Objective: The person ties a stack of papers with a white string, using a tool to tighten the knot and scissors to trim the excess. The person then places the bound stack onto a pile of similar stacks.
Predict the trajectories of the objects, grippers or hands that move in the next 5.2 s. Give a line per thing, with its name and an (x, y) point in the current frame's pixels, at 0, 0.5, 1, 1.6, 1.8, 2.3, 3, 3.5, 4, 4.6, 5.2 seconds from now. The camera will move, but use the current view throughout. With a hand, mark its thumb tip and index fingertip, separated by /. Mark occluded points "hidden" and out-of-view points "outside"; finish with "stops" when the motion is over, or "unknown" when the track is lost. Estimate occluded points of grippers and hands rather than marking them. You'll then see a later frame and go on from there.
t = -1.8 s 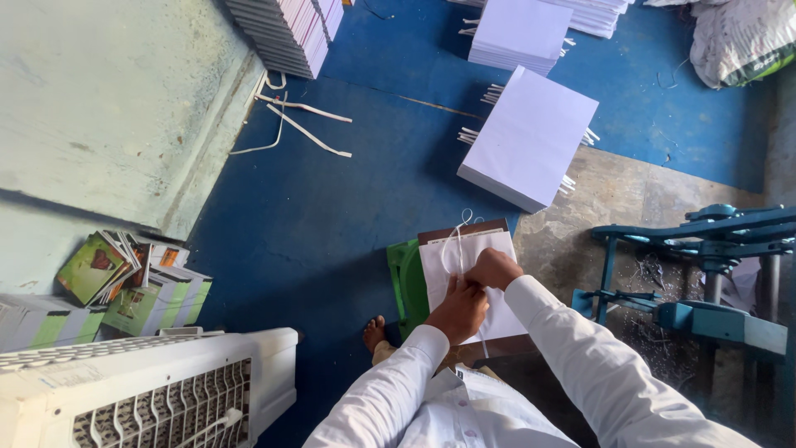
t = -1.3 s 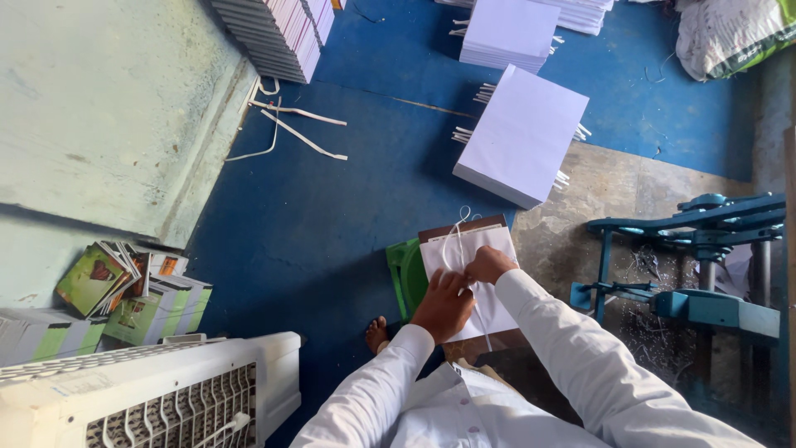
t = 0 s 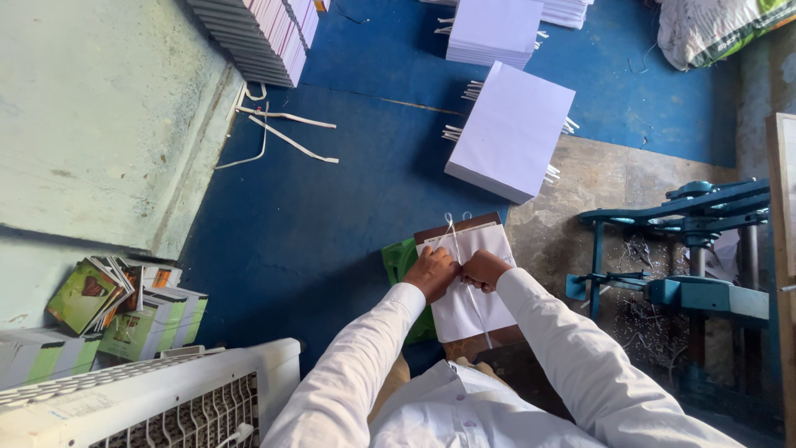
right hand: (459, 274)/(469, 281) (472, 276)/(483, 286) (462, 281)/(469, 285) (464, 266)/(462, 268) (465, 262)/(462, 264) (462, 263)/(462, 267) (464, 283)/(469, 276) (468, 279)/(472, 281) (483, 279)/(492, 281) (477, 258)/(473, 271) (472, 246)/(477, 260)

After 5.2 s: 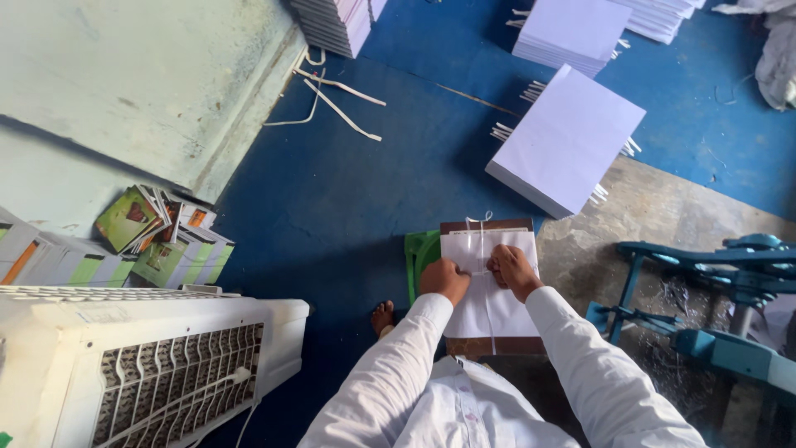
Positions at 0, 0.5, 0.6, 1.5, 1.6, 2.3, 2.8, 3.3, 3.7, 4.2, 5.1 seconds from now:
left hand: (468, 274)/(459, 276) (465, 274)/(459, 276) (466, 277)/(462, 279) (480, 274)/(481, 270) (483, 275)/(480, 271) (480, 266)/(476, 267) (486, 271)/(482, 279) (466, 271)/(468, 272) (460, 280)/(453, 281) (469, 293)/(465, 298) (480, 295)/(474, 301)
right hand: (497, 250)/(499, 265) (504, 255)/(500, 269) (507, 257)/(495, 273) (489, 271)/(483, 268) (488, 268)/(482, 265) (481, 258)/(477, 260) (494, 282)/(492, 270) (502, 271)/(510, 276) (507, 265)/(511, 271) (496, 261)/(511, 255) (487, 266)/(491, 272)

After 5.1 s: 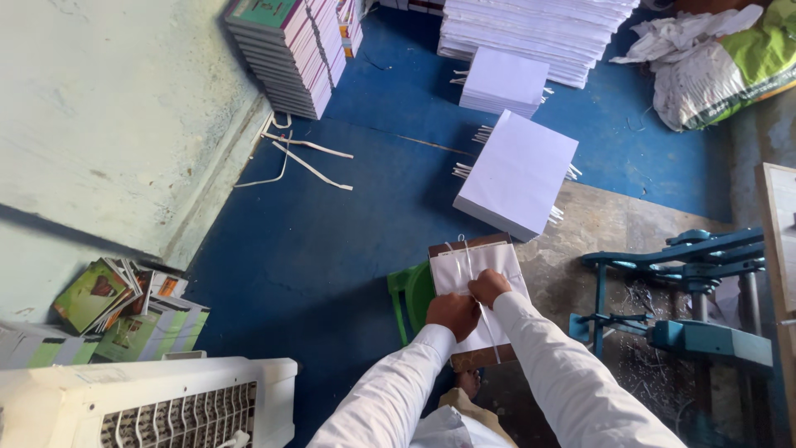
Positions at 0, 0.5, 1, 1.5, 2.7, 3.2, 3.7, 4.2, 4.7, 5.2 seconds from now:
thin metal cutting blade: hidden hidden outside outside outside outside (750, 293) (669, 263) (514, 312) (484, 291)
left hand: (476, 307)/(471, 314) (474, 316)/(464, 322) (467, 319)/(459, 315) (476, 310)/(470, 306) (475, 291)/(464, 295) (471, 294)/(460, 297) (466, 296)/(458, 300) (467, 290)/(461, 293) (462, 285)/(462, 284) (474, 294)/(470, 294)
right hand: (474, 285)/(479, 290) (473, 287)/(478, 289) (511, 308)/(507, 315) (623, 319)/(617, 327) outside outside outside (668, 275)/(664, 278) (514, 322)/(512, 323) (488, 298)/(481, 303)

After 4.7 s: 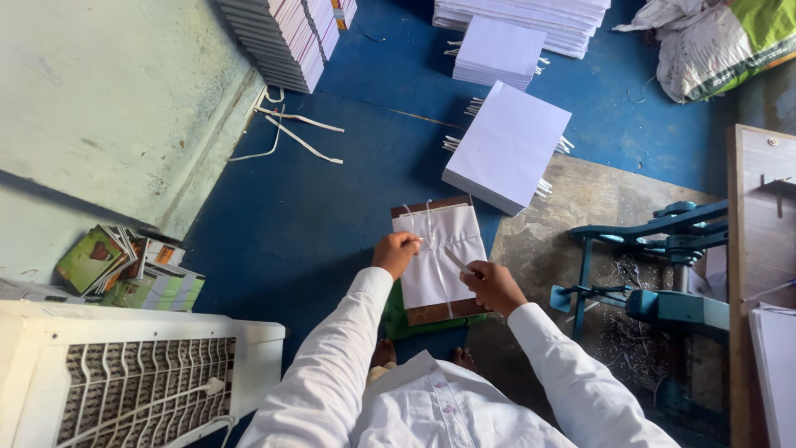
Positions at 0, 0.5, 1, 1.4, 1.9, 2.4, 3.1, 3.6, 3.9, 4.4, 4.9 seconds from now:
thin metal cutting blade: (461, 265) (432, 244) (441, 261) (445, 258) (443, 248) (441, 228) (440, 230) (433, 229) (439, 253) (447, 246) (547, 217)
left hand: (418, 242)/(419, 241) (430, 251)/(428, 252) (440, 244)/(438, 253) (444, 242)/(442, 248) (439, 230)/(442, 242) (438, 231)/(444, 239) (438, 231)/(445, 241) (439, 233)/(439, 236) (437, 233)/(445, 247) (437, 234)/(439, 246) (429, 226)/(439, 240)
right hand: (464, 275)/(464, 277) (440, 253)/(435, 259) (447, 239)/(441, 260) (450, 239)/(447, 257) (447, 236)/(446, 247) (445, 236)/(436, 241) (447, 236)/(441, 244) (440, 241)/(431, 250) (447, 237)/(438, 249) (450, 241)/(448, 255) (557, 215)/(550, 230)

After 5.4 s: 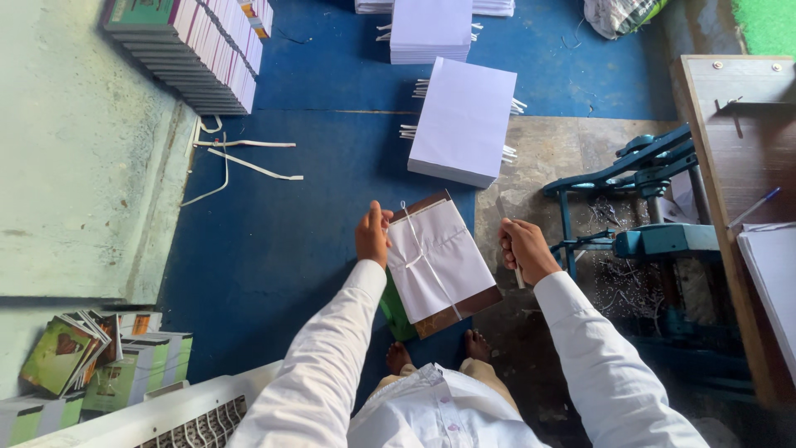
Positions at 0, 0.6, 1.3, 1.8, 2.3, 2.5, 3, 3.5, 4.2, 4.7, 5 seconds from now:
white string: (389, 224) (391, 202) (509, 161) (545, 159) (562, 159) (566, 162) (563, 179) (587, 203) (429, 250) (468, 252) (466, 246)
thin metal cutting blade: (514, 258) (561, 240) (748, 187) (772, 176) (738, 113) stops
left hand: (372, 202)/(391, 216) (364, 164)/(383, 181) (515, 121)/(518, 121) (553, 122)/(556, 123) (569, 115)/(571, 116) (572, 111)/(574, 112) (552, 127)/(559, 125) (562, 130)/(575, 126) (374, 243)/(384, 238) (376, 270)/(374, 271) (408, 255)/(424, 250)
right hand: (506, 218)/(504, 236) (566, 235)/(560, 229) (765, 173)/(758, 178) (790, 166)/(782, 169) (733, 150)/(739, 138) (637, 155)/(638, 142) (574, 173)/(568, 155) (501, 208)/(497, 183) (488, 219)/(481, 208) (485, 243)/(465, 237) (463, 257)/(453, 253)

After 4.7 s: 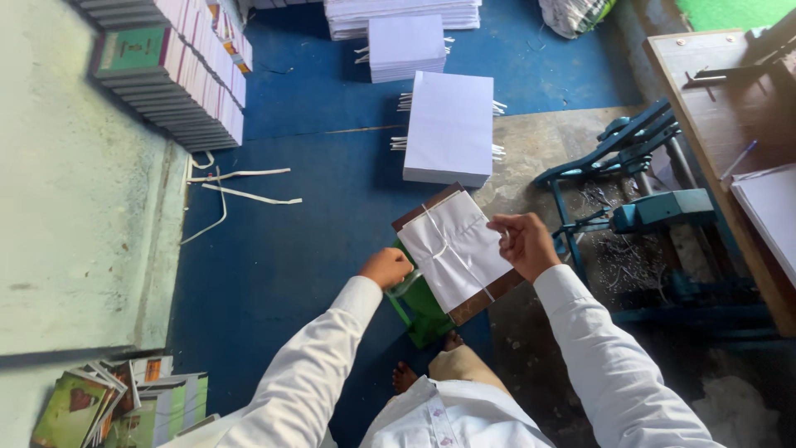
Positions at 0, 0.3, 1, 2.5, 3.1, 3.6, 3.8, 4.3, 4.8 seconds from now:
bundle of brown notebooks with white paper on top: (456, 253) (454, 252) (454, 257) (454, 254) (455, 252) (454, 258) (455, 254) (439, 233) (389, 180)
white string: (498, 231) (493, 227) (497, 221) (490, 236) (490, 232) (489, 233) (493, 229) (473, 236) (411, 232)
left hand: (409, 263)/(406, 265) (437, 245)/(451, 239) (452, 246)/(455, 248) (451, 254)/(453, 246) (453, 249)/(448, 246) (448, 259)/(442, 260) (450, 259)/(441, 262) (442, 226)/(432, 223) (389, 171)/(382, 172)
right hand: (513, 220)/(493, 218) (492, 238)/(481, 236) (495, 246)/(487, 239) (480, 261)/(475, 254) (482, 262)/(477, 252) (478, 261)/(474, 253) (479, 255)/(476, 248) (483, 244)/(475, 234) (405, 261)/(393, 258)

